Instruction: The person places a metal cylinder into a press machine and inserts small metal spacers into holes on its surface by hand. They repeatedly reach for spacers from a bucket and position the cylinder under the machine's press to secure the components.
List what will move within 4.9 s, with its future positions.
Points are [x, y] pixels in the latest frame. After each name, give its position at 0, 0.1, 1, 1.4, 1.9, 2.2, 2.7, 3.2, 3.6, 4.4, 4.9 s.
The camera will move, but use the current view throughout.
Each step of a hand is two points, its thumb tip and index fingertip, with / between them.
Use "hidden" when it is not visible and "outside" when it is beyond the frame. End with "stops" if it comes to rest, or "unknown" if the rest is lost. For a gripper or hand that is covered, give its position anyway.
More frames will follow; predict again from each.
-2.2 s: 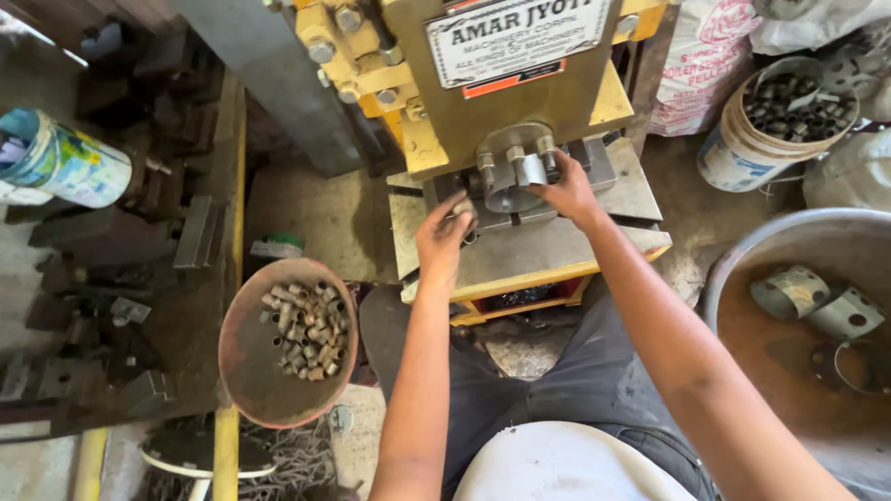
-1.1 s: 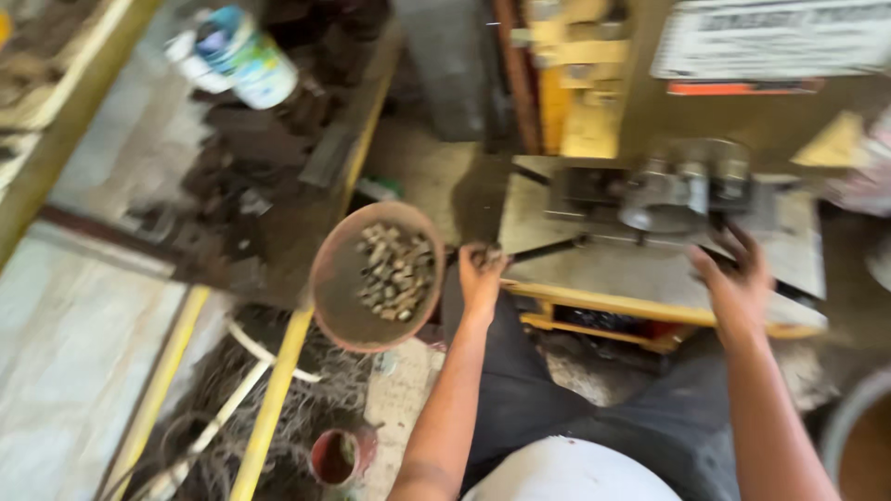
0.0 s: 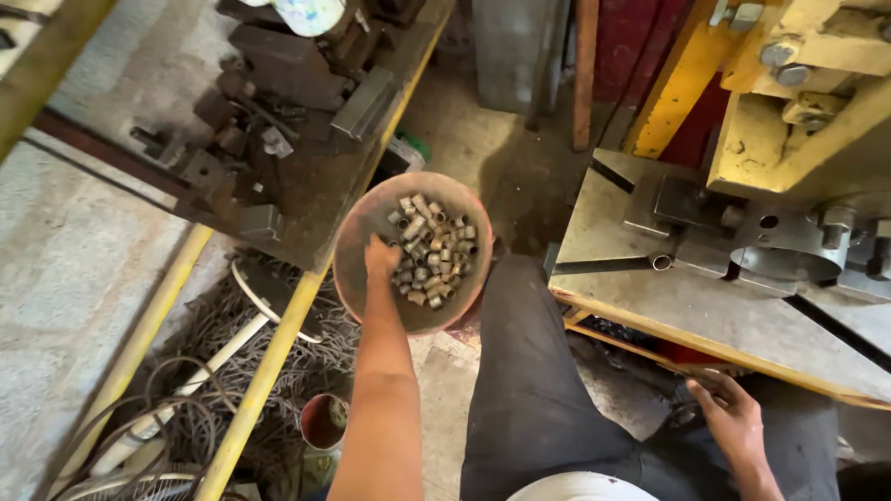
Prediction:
perforated metal cylinder: [788, 246] [788, 246] [788, 246] [788, 246] [788, 246] [788, 246] [761, 242] [755, 238] stops
small metal spacer: hidden hidden hidden [412, 260] [669, 264] hidden hidden hidden hidden hidden hidden
left hand: [396, 239]/[375, 229] [398, 232]/[380, 227] [388, 262]/[380, 239] [418, 264]/[411, 250] [673, 276]/[661, 242] [744, 225]/[725, 205] [762, 218]/[734, 205] [751, 214]/[723, 195] [751, 216]/[728, 196] [673, 221]/[689, 182] [646, 239]/[664, 200]
right hand: [694, 383]/[699, 369] [693, 384]/[697, 369] [679, 383]/[679, 371] [671, 371]/[673, 361] [764, 314]/[794, 296] [761, 276]/[851, 242] [750, 254]/[812, 218] [739, 247]/[797, 221] [740, 243]/[804, 222] stops

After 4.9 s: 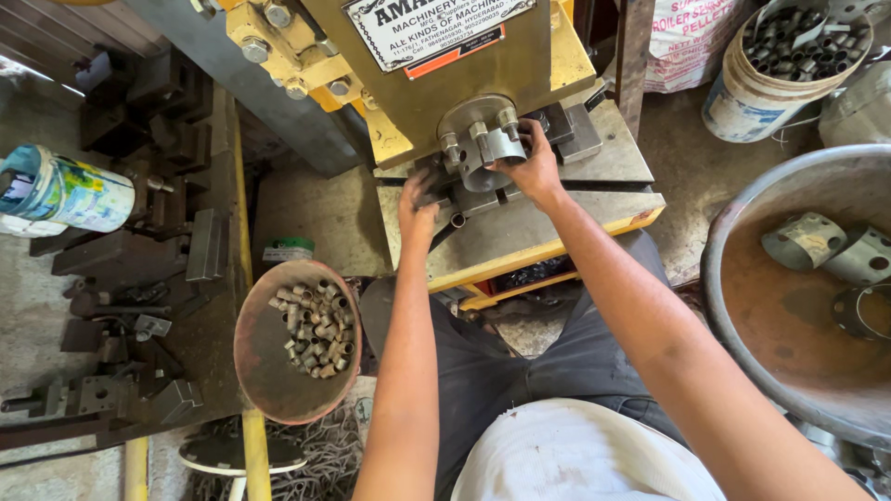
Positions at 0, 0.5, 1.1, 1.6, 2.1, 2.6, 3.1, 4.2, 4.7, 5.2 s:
perforated metal cylinder: [491, 159] [494, 160] [495, 161] [528, 260] [574, 345] [540, 307] [552, 335] [533, 234] [493, 158] [490, 149]
small metal spacer: hidden hidden hidden hidden [513, 277] [533, 370] [503, 357] hidden hidden hidden
small metal spacer: hidden hidden hidden hidden hidden hidden hidden hidden [328, 358] [432, 156]
left hand: [433, 208]/[425, 171] [433, 213]/[426, 174] [431, 220]/[422, 176] [517, 304]/[503, 260] [502, 361]/[506, 356] [529, 386]/[525, 360] [506, 352]/[509, 328] [336, 356]/[326, 353] [337, 352]/[331, 341] [447, 155]/[429, 143]
right hand: [490, 167]/[513, 124] [496, 165]/[516, 127] [508, 167]/[517, 128] [537, 246]/[561, 214] [599, 376]/[634, 413] [550, 291]/[578, 258] [571, 377]/[574, 301] [535, 264]/[549, 229] [507, 162]/[515, 137] [490, 153]/[493, 135]

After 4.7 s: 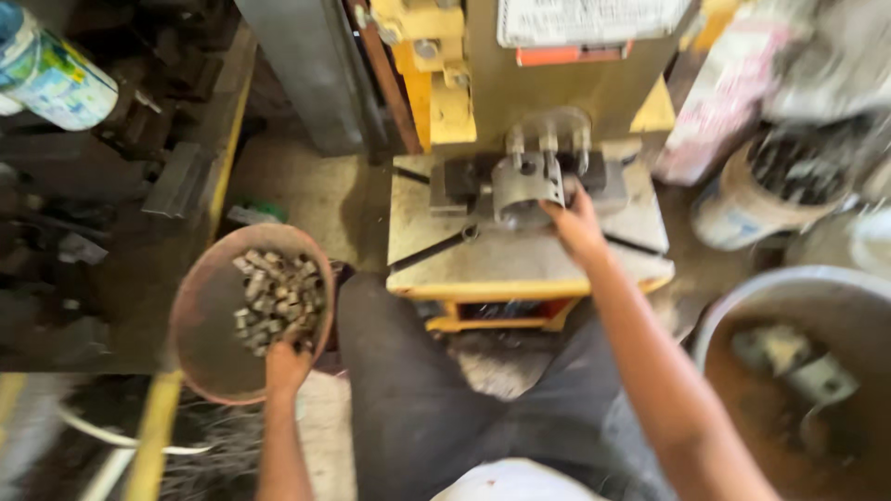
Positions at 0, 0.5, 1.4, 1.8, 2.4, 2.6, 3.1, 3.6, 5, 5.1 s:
small metal spacer: [297, 342] [488, 169] hidden hidden hidden hidden hidden hidden hidden hidden
left hand: [309, 338]/[304, 326] [505, 173]/[489, 156] [520, 159]/[508, 157] [513, 160]/[502, 153] [516, 154]/[504, 156] [518, 159]/[502, 163] [514, 167]/[500, 149] [507, 196]/[488, 152] [498, 207]/[500, 167] [503, 216]/[498, 170]
right hand: [541, 199]/[553, 178] [535, 185]/[538, 169] [543, 188]/[564, 153] [539, 191]/[559, 151] [541, 183]/[564, 143] [535, 187]/[561, 149] [542, 185]/[570, 146] [545, 186]/[570, 147] [562, 219]/[581, 162] [559, 224]/[579, 164]

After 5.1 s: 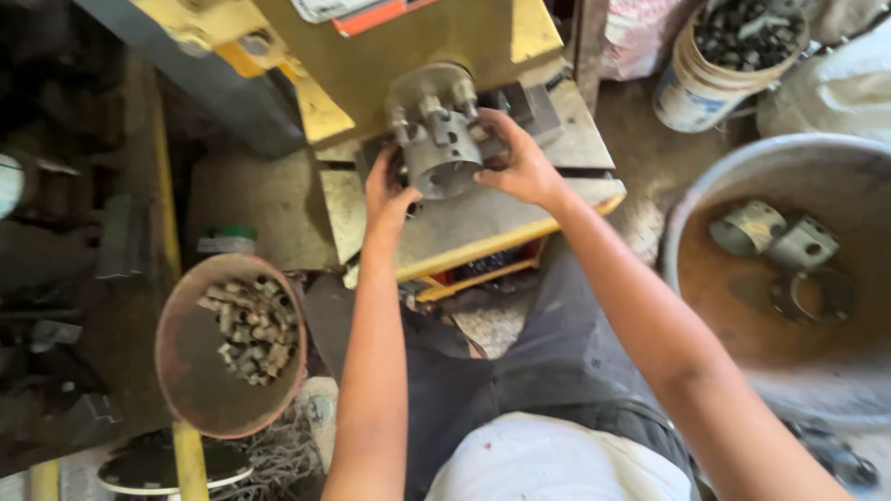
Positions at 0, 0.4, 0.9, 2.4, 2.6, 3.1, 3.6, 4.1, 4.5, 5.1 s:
perforated metal cylinder: [443, 154] [616, 227] outside hidden hidden hidden hidden hidden hidden hidden
perforated metal cylinder: [814, 295] [814, 295] [814, 295] hidden [596, 224] [421, 333] [463, 291] [462, 146] [459, 137] [450, 134]
small metal spacer: hidden hidden hidden hidden hidden hidden hidden hidden [265, 320] [376, 141]
left hand: [420, 187]/[402, 139] [479, 258]/[477, 210] [535, 316]/[549, 288] [479, 289]/[478, 262] [493, 295]/[481, 261] [380, 316]/[404, 319] [284, 295]/[263, 281] [290, 322]/[276, 313] [275, 311]/[262, 312] [398, 130]/[387, 123]
right hand: [476, 180]/[477, 109] [646, 253]/[654, 216] outside unknown

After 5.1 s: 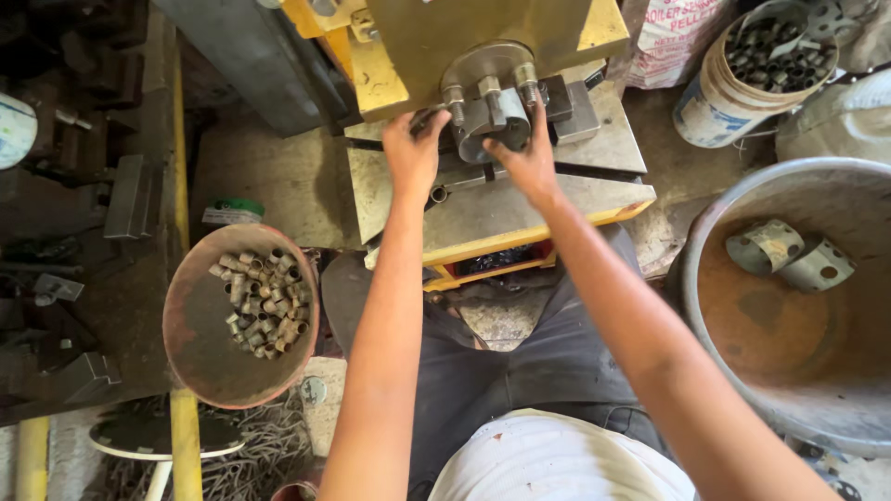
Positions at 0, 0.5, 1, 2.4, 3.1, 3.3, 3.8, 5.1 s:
left hand: [447, 114]/[436, 105] [472, 96]/[458, 102] [472, 105]/[455, 104] [462, 131]/[452, 109] [453, 137]/[439, 92] [453, 138]/[438, 95] [473, 140]/[452, 99] [305, 274]/[287, 272]
right hand: [489, 144]/[530, 90] [488, 133]/[524, 77] [495, 129]/[504, 87] [490, 127]/[502, 93] [495, 126]/[502, 94] [501, 124]/[505, 94] [499, 128]/[506, 94] [507, 139]/[533, 89]

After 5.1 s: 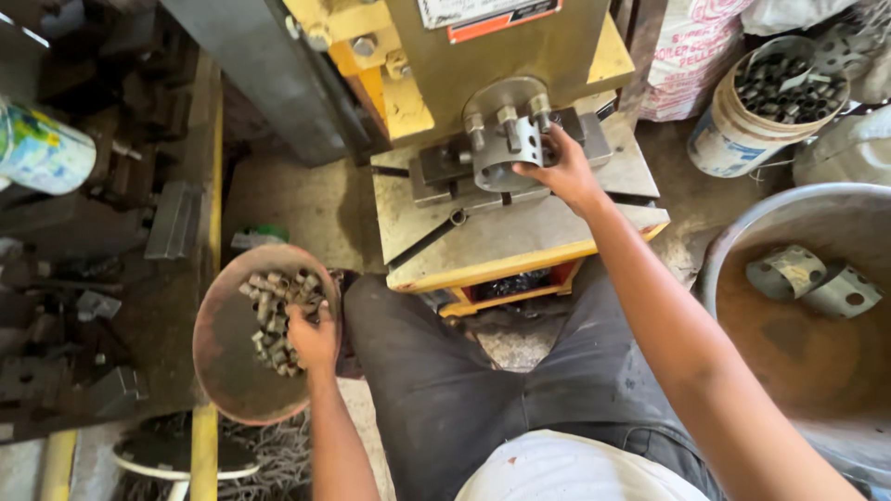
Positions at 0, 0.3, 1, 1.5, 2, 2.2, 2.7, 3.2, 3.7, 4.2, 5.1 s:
small metal spacer: [310, 312] [401, 236] hidden hidden hidden hidden hidden hidden hidden hidden hidden
left hand: [327, 302]/[310, 301] [387, 227]/[385, 214] [480, 140]/[466, 147] [483, 138]/[469, 140] [488, 136]/[471, 139] [486, 139]/[470, 145] [488, 137]/[471, 142] [485, 137]/[466, 144] [470, 143]/[462, 139] [478, 137]/[461, 141] [470, 140]/[457, 144]
right hand: [516, 170]/[538, 122] [505, 160]/[514, 128] [507, 168]/[524, 122] [512, 162]/[528, 114] [511, 161]/[531, 117] [513, 158]/[530, 114] [503, 162]/[519, 122] [502, 161]/[520, 119] [502, 160]/[518, 122] [499, 163]/[518, 119] [499, 163]/[522, 113]

